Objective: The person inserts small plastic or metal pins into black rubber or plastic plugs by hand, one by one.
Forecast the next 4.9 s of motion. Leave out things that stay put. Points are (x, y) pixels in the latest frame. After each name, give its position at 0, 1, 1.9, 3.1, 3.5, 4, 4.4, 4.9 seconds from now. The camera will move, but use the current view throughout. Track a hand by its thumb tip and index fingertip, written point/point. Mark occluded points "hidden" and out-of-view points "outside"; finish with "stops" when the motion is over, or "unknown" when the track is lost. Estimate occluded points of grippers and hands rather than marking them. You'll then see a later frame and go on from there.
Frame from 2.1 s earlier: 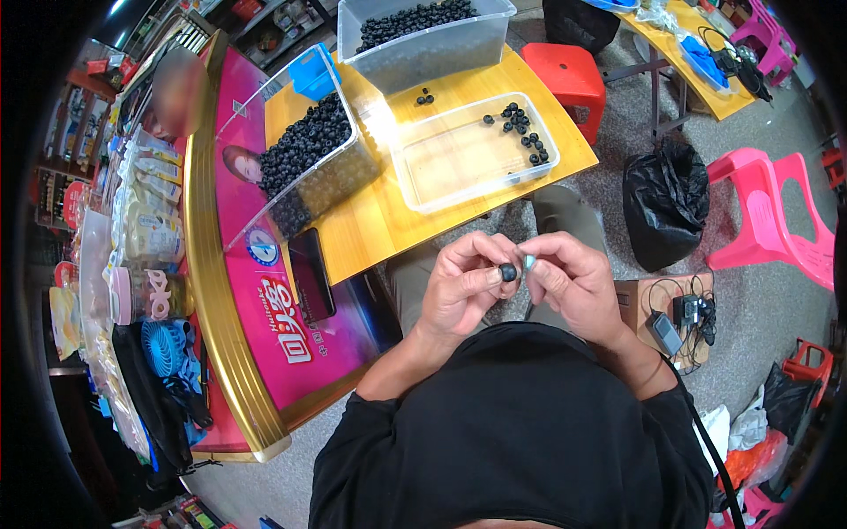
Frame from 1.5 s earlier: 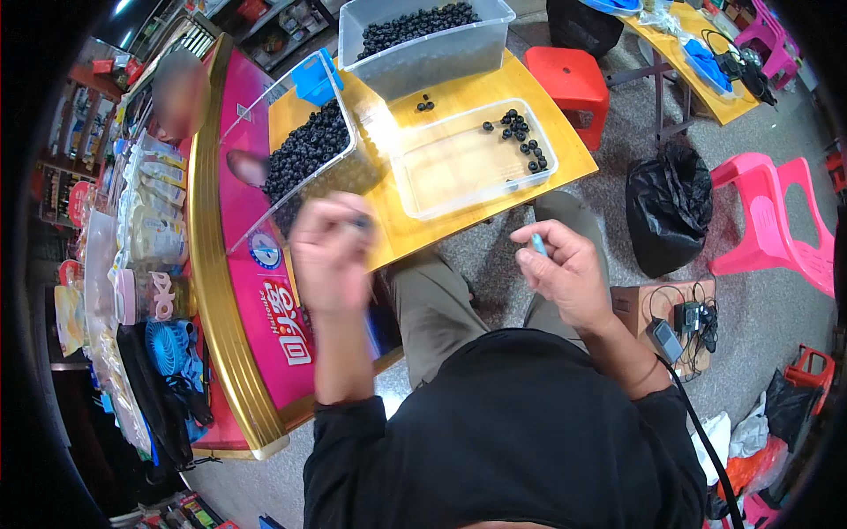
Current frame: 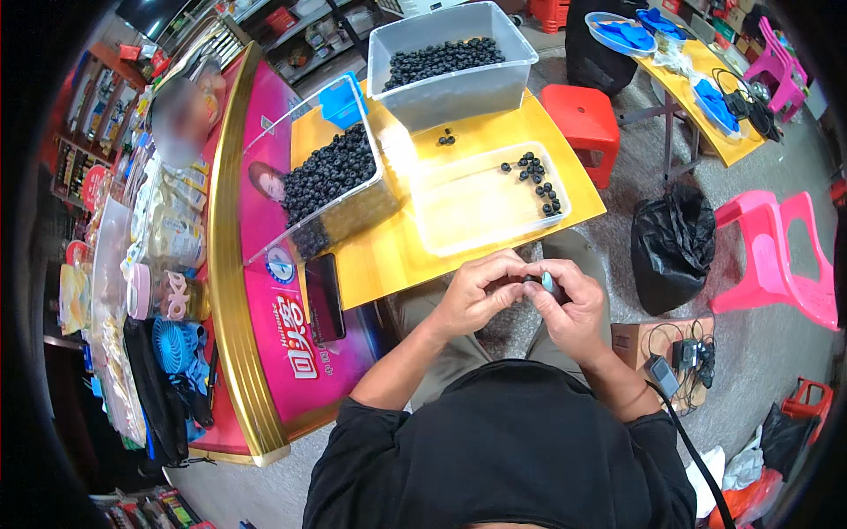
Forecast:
teal-handled craft knife: (548, 283) (547, 301) (522, 302) (545, 309) (528, 304) (554, 311) (592, 303) (589, 296)
small black plug: hidden (510, 289) (509, 291) (501, 311) (505, 313) (429, 263) hidden hidden
left hand: (524, 290)/(533, 277) (510, 298)/(492, 260) (504, 296)/(490, 270) (504, 318)/(477, 309) (507, 319)/(480, 310) (426, 262)/(401, 257) (313, 160)/(310, 154) (540, 212)/(534, 204)
right hand: (531, 287)/(534, 268) (526, 287)/(523, 289) (526, 312)/(523, 286) (544, 308)/(530, 289) (505, 317)/(508, 303) (540, 293)/(528, 293) (585, 276)/(574, 277) unknown

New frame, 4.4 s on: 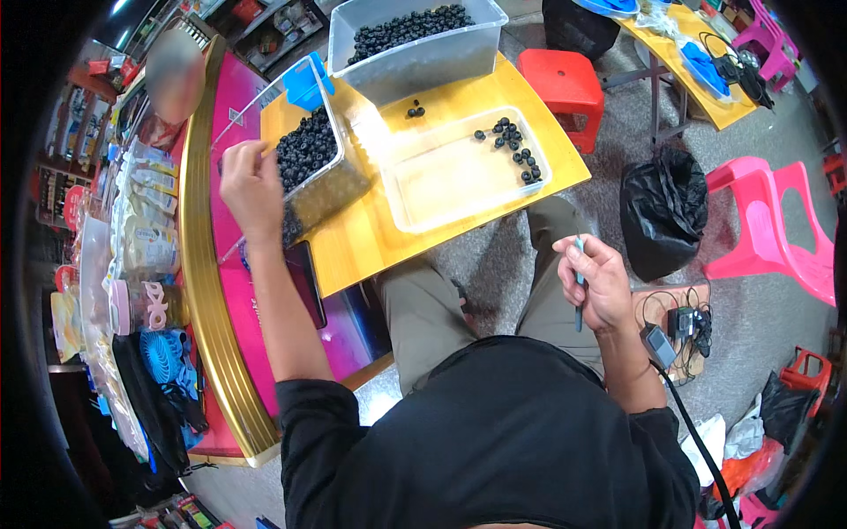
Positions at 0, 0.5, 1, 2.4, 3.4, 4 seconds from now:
teal-handled craft knife: (580, 276) (576, 269) (572, 261) (534, 266) (501, 276) (509, 276)
small black plug: hidden hidden hidden (504, 255) (487, 263) (483, 273)
left hand: (272, 148)/(267, 142) (520, 180)/(514, 172) (517, 177)/(510, 170) (503, 265)/(500, 249) (487, 266)/(481, 254) (486, 275)/(479, 264)

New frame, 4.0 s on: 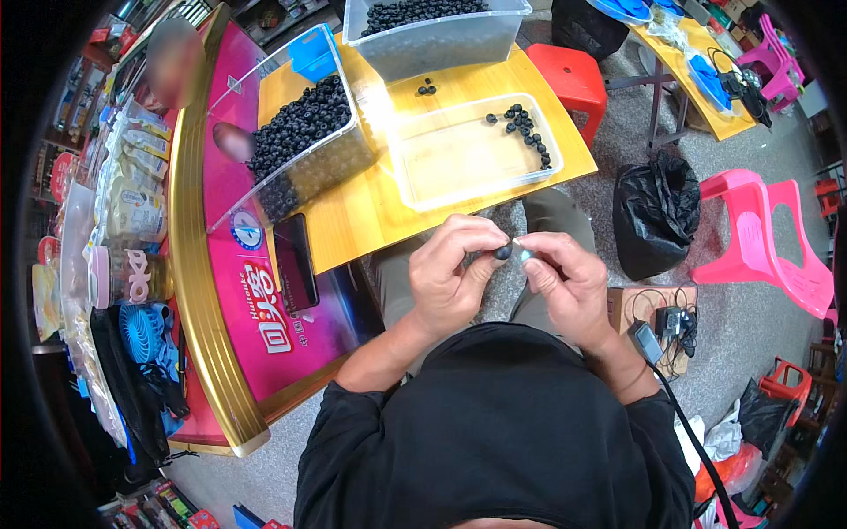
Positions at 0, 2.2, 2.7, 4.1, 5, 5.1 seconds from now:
teal-handled craft knife: (525, 257) (585, 241) (581, 238) (521, 253) (535, 257) (532, 251)
small black plug: hidden hidden (504, 147) (511, 239) (503, 251) (503, 250)
left hand: (504, 253)/(498, 241) (530, 178)/(531, 169) (498, 156)/(495, 153) (503, 242)/(510, 226) (505, 259)/(503, 242) (506, 259)/(504, 241)
right hand: (526, 267)/(524, 241) (572, 235)/(566, 234) (568, 227)/(561, 225) (522, 263)/(522, 236) (533, 263)/(527, 238) (526, 261)/(522, 243)

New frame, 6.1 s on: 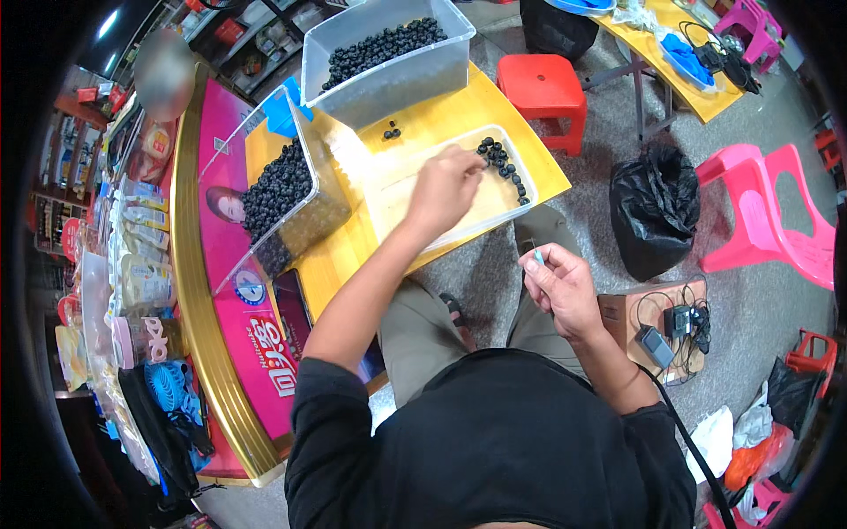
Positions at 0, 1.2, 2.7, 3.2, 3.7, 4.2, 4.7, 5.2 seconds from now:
teal-handled craft knife: (539, 261) (503, 286) (505, 295) (481, 300) (521, 281) (540, 296) (550, 283) (510, 266)
small black plug: hidden (483, 276) (472, 289) (470, 288) (291, 205) hidden hidden hidden
small black plug: hidden hidden hidden hidden hidden hidden (498, 186) (468, 265)
left hand: (469, 177)/(474, 166) (483, 284)/(487, 254) (474, 297)/(466, 282) (468, 295)/(460, 283) (300, 212)/(288, 205) (498, 194)/(504, 179) (495, 201)/(494, 189) (470, 280)/(467, 256)
right hand: (527, 261)/(522, 266) (494, 267)/(483, 273) (483, 281)/(476, 282) (484, 309)/(479, 283) (522, 283)/(511, 275) (541, 287)/(528, 287) (548, 274)/(536, 274) (497, 270)/(494, 259)

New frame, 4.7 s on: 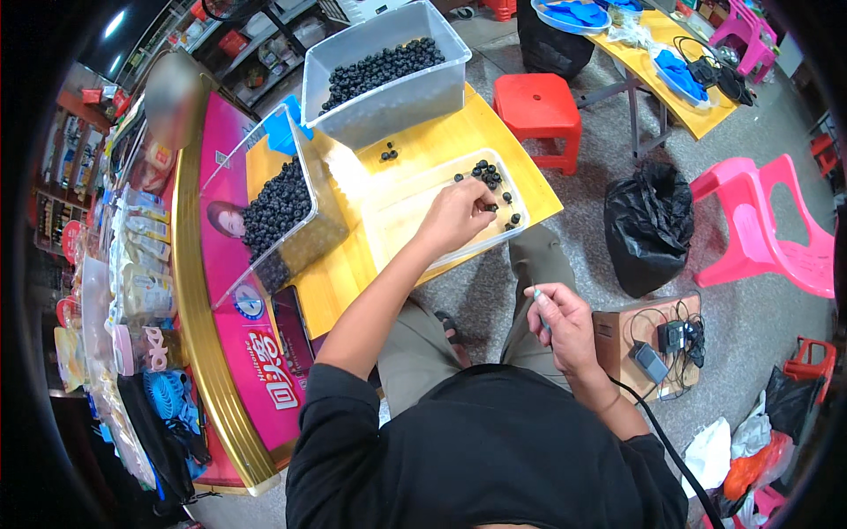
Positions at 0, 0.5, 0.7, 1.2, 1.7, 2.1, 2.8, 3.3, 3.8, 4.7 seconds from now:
teal-handled craft knife: (541, 304) (501, 288) (496, 298) (490, 310) (490, 326) (485, 328) (544, 306) (546, 301) (542, 303) (502, 305)
small black plug: (492, 208) (461, 287) (448, 298) (459, 320) (456, 320) (455, 320) hidden hidden hidden hidden
left hand: (489, 223)/(488, 211) (462, 302)/(460, 278) (446, 308)/(452, 285) (442, 320)/(455, 310) (451, 327)/(457, 312) (450, 323)/(456, 312) (327, 219)/(315, 199) (492, 197)/(498, 175) (427, 202)/(434, 186) (471, 296)/(478, 275)
right hand: (539, 296)/(527, 295) (488, 292)/(486, 281) (477, 305)/(479, 290) (474, 318)/(474, 305) (469, 319)/(470, 313) (460, 320)/(464, 313) (529, 287)/(526, 285) (533, 280)/(529, 279) (526, 281)/(525, 280) (484, 284)/(485, 282)

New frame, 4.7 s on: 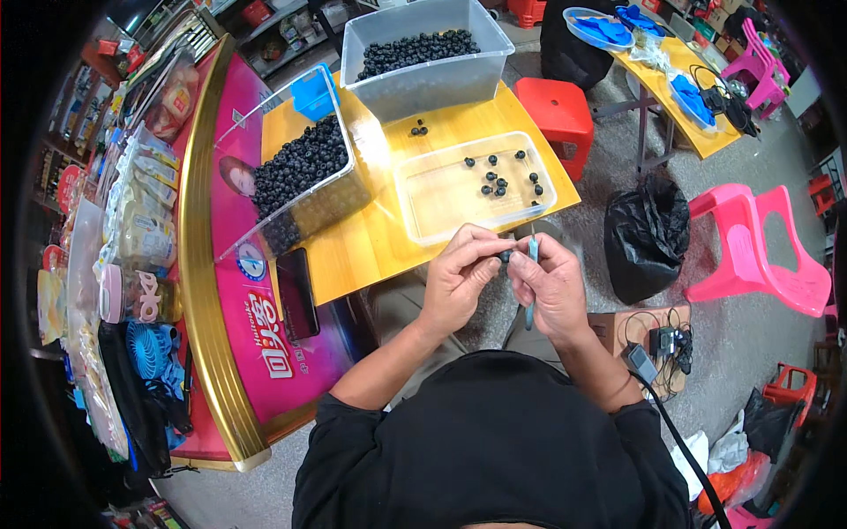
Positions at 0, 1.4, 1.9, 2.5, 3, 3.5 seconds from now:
teal-handled craft knife: (532, 275) (555, 289) (555, 267) (534, 280) (525, 287) (532, 287)
small black plug: (486, 190) (486, 190) (498, 209) (509, 269) (503, 275) (497, 281)
left hand: (502, 266)/(511, 245) (478, 197)/(480, 183) (495, 219)/(498, 204) (505, 279)/(510, 261) (509, 283)/(502, 265) (501, 291)/(495, 277)
right hand: (517, 253)/(516, 252) (541, 269)/(534, 271) (540, 246)/(536, 249) (518, 260)/(514, 264) (516, 263)/(508, 271) (508, 278)/(507, 281)

